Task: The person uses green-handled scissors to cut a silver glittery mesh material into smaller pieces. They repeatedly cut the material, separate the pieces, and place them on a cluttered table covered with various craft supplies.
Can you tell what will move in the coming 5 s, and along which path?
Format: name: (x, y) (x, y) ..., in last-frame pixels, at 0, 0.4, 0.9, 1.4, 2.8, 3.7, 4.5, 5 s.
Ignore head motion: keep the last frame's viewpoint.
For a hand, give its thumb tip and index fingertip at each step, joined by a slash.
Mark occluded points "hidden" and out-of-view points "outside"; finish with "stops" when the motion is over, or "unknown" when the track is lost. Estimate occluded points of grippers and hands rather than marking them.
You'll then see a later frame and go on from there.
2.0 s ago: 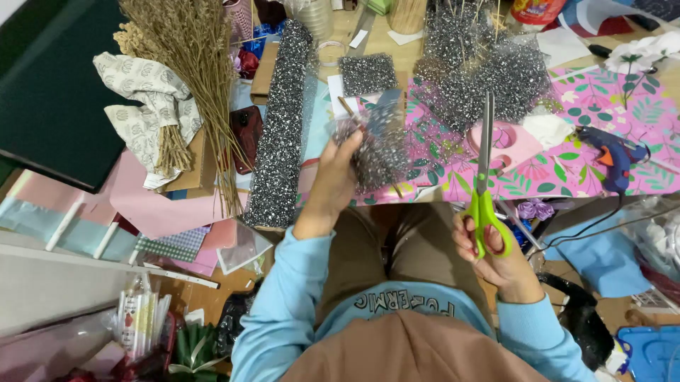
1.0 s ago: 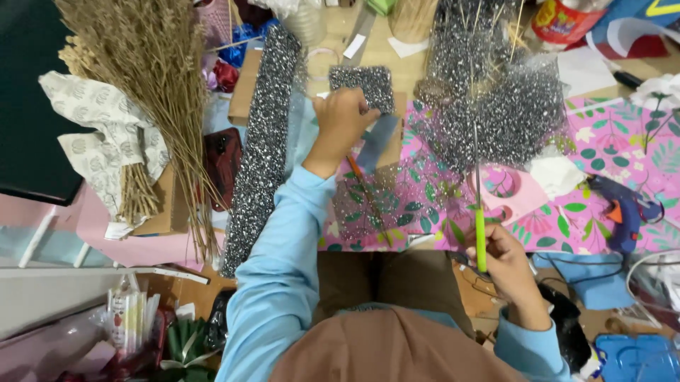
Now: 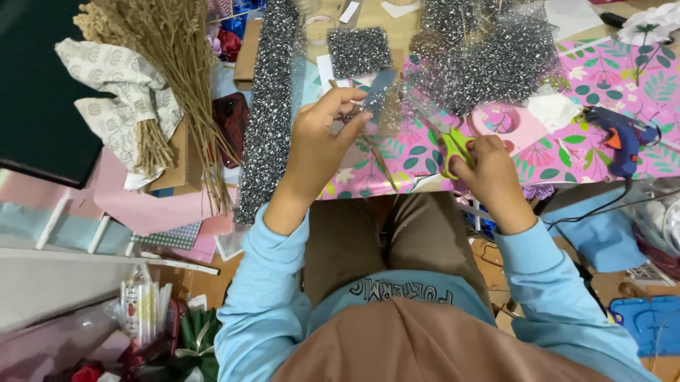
green-handled scissors: (444, 136) (432, 146) stops
silver glitter mesh strip: (391, 108) (378, 161) (410, 117) (427, 103) (413, 184) (392, 180) (384, 177) (365, 183)
left hand: (372, 117)/(364, 102) (378, 157)/(364, 150) (367, 145)/(362, 95) (344, 129)/(344, 125) (374, 181)/(374, 160) (379, 179)/(389, 170) (352, 169)/(362, 164) (337, 166)/(344, 157)
right hand: (454, 161)/(468, 149) (487, 151)/(483, 105) (457, 91)/(469, 67) (459, 104)/(484, 90) (486, 158)/(548, 103) (381, 211)/(408, 155) (432, 174)/(440, 150) (449, 167)/(460, 152)

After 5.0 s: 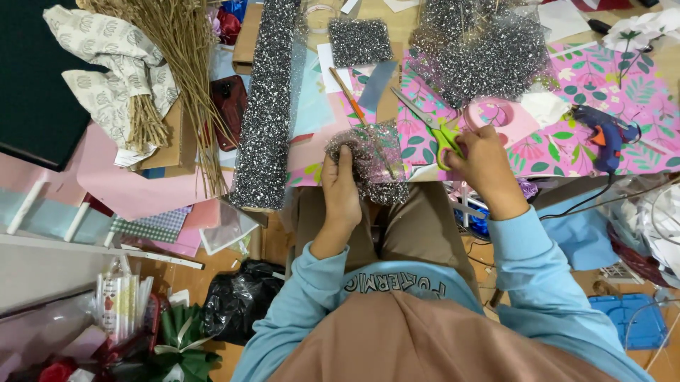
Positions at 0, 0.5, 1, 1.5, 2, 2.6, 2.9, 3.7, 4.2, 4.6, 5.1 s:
green-handled scissors: (436, 132) (440, 218) (414, 206) (413, 209) (415, 220) (420, 201) (414, 205) (419, 208) (429, 195) (460, 165) (423, 127)
silver glitter mesh strip: (372, 161) (334, 136) (349, 146) (349, 143) (356, 148) (373, 160) (370, 162) (380, 180) (392, 189) (373, 186) (378, 186)
left hand: (341, 148)/(348, 139) (309, 131)/(316, 125) (323, 136)/(330, 130) (320, 135)/(330, 131) (328, 141)/(335, 134) (348, 147)/(355, 137) (339, 149)/(345, 139) (356, 161)/(363, 154) (364, 168)/(374, 164) (338, 163)/(348, 160) (345, 162)/(355, 159)
right hand: (447, 156)/(458, 142) (490, 267)/(433, 254) (476, 247)/(404, 243) (466, 250)/(410, 247) (457, 260)/(423, 265) (481, 235)/(423, 246) (467, 242)/(422, 249) (460, 242)/(428, 252) (479, 228)/(434, 238) (459, 212)/(451, 201) (437, 148)/(447, 134)

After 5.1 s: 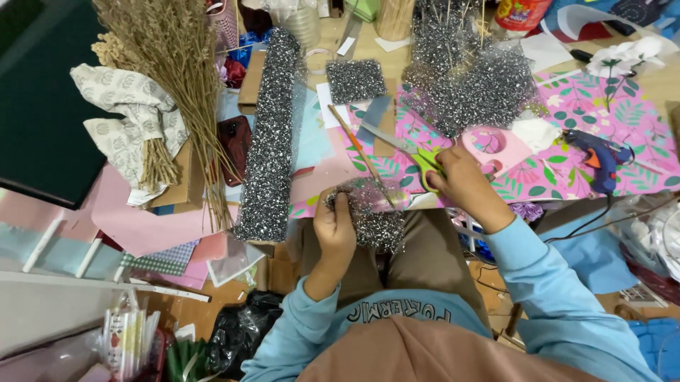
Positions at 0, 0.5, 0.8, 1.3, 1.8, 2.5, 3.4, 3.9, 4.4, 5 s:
silver glitter mesh strip: (372, 214) (388, 210) (391, 194) (368, 113) (354, 78) hidden hidden hidden hidden hidden
folded green paper: (364, 8) (364, 8) (364, 8) (364, 8) (364, 8) outside (319, 110) (330, 164) (326, 146) (325, 157)
left hand: (338, 193)/(347, 190) (357, 194)/(362, 186) (359, 185)/(365, 174) (334, 153)/(304, 130) (315, 139)/(314, 130) (317, 139)/(321, 134) (329, 155)/(330, 149) (382, 193)/(349, 141) (348, 208)/(328, 179) (373, 190)/(369, 177)
right hand: (429, 175)/(438, 162) (419, 168)/(426, 157) (399, 225)/(383, 166) (381, 120)/(378, 79) (364, 24)/(364, 20) (362, 16)/outside (330, 124)/(316, 77) (344, 185)/(362, 118) (332, 167)/(338, 108) (480, 115)/(501, 106)

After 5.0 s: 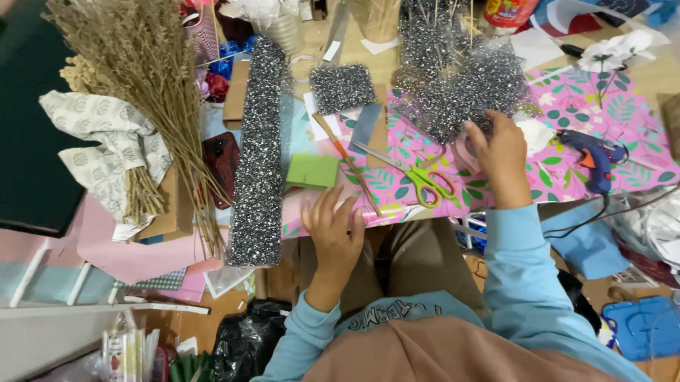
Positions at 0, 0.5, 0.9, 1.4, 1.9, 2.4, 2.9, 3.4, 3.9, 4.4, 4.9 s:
large silver glitter mesh sheet: (467, 93) (467, 93) (467, 93) (492, 81) (541, 21) (426, 231) (416, 264) (392, 260) (383, 249) stops
left hand: (361, 211)/(356, 199) (381, 213)/(381, 201) (434, 120)/(423, 97) (468, 69)/(460, 64) (495, 19)/(485, 6) (409, 310)/(395, 277) (376, 252)/(375, 234) (389, 261)/(384, 243) (382, 254)/(386, 251) (372, 252)/(379, 251) (372, 253)/(377, 246)
right hand: (466, 123)/(486, 113) (487, 118)/(494, 105) (491, 115)/(498, 98) (486, 136)/(491, 121) (497, 124)/(502, 108) (471, 221)/(468, 204) (481, 287)/(471, 276) (407, 255)/(397, 231) (395, 233)/(390, 219) stops

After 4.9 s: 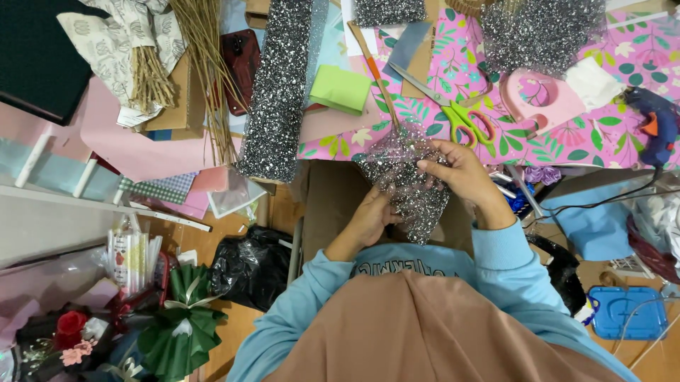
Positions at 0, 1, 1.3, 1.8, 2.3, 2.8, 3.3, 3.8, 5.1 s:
green-handled scissors: (449, 108) (449, 108) (449, 108) (449, 108) (449, 108) (449, 108) (449, 108) (449, 108) (508, 199)
large silver glitter mesh sheet: (407, 180) (409, 181) (424, 182) (425, 172) (433, 151) (427, 151) (421, 148) (430, 197) (374, 158)
left hand: (391, 187)/(397, 181) (402, 179)/(401, 174) (432, 185)/(432, 177) (380, 183)/(368, 165) (356, 163)/(352, 148) (360, 150)/(338, 120) (348, 146)/(328, 126) (435, 209)/(438, 174) (363, 146)/(363, 131)
right hand: (419, 164)/(418, 149) (430, 172)/(436, 137) (482, 189)/(495, 146) (470, 191)/(479, 167) (484, 161)/(490, 140) (474, 160)/(484, 136) (480, 151)/(484, 135) (449, 204)/(443, 189) (592, 259)/(516, 246)

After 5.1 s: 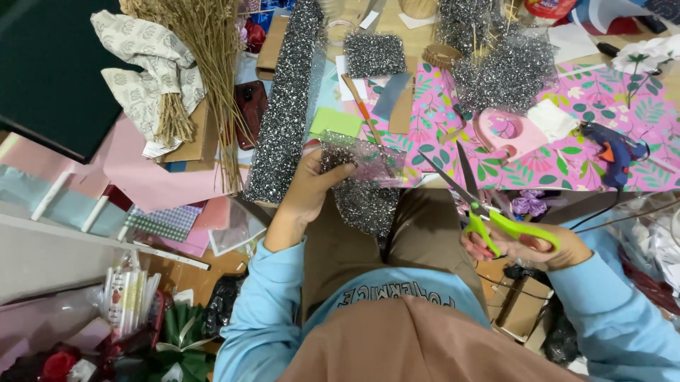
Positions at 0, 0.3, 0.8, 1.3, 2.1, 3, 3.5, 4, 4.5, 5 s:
green-handled scissors: (476, 207) (476, 221) (463, 220) (458, 220) (459, 241) (449, 237) (445, 236) (451, 224) (447, 140) (445, 143)
large silver glitter mesh sheet: (363, 180) (366, 181) (378, 193) (384, 198) (383, 206) (390, 215) (394, 222) (392, 230) (378, 166) (392, 158)
left hand: (353, 167)/(352, 154) (357, 166)/(355, 151) (374, 184)/(377, 160) (387, 189)/(392, 171) (396, 196)/(404, 178) (404, 205)/(406, 195) (412, 211)/(418, 199) (411, 228)/(419, 213) (368, 133)/(356, 119) (388, 138)/(379, 128)
right hand: (541, 245)/(487, 247) (538, 255)/(488, 255) (532, 250)/(468, 259) (528, 244)/(476, 264) (524, 263)/(486, 283) (512, 260)/(473, 283) (503, 261)/(465, 280) (502, 255)/(467, 269) (460, 170)/(475, 157) (450, 154)/(447, 133)

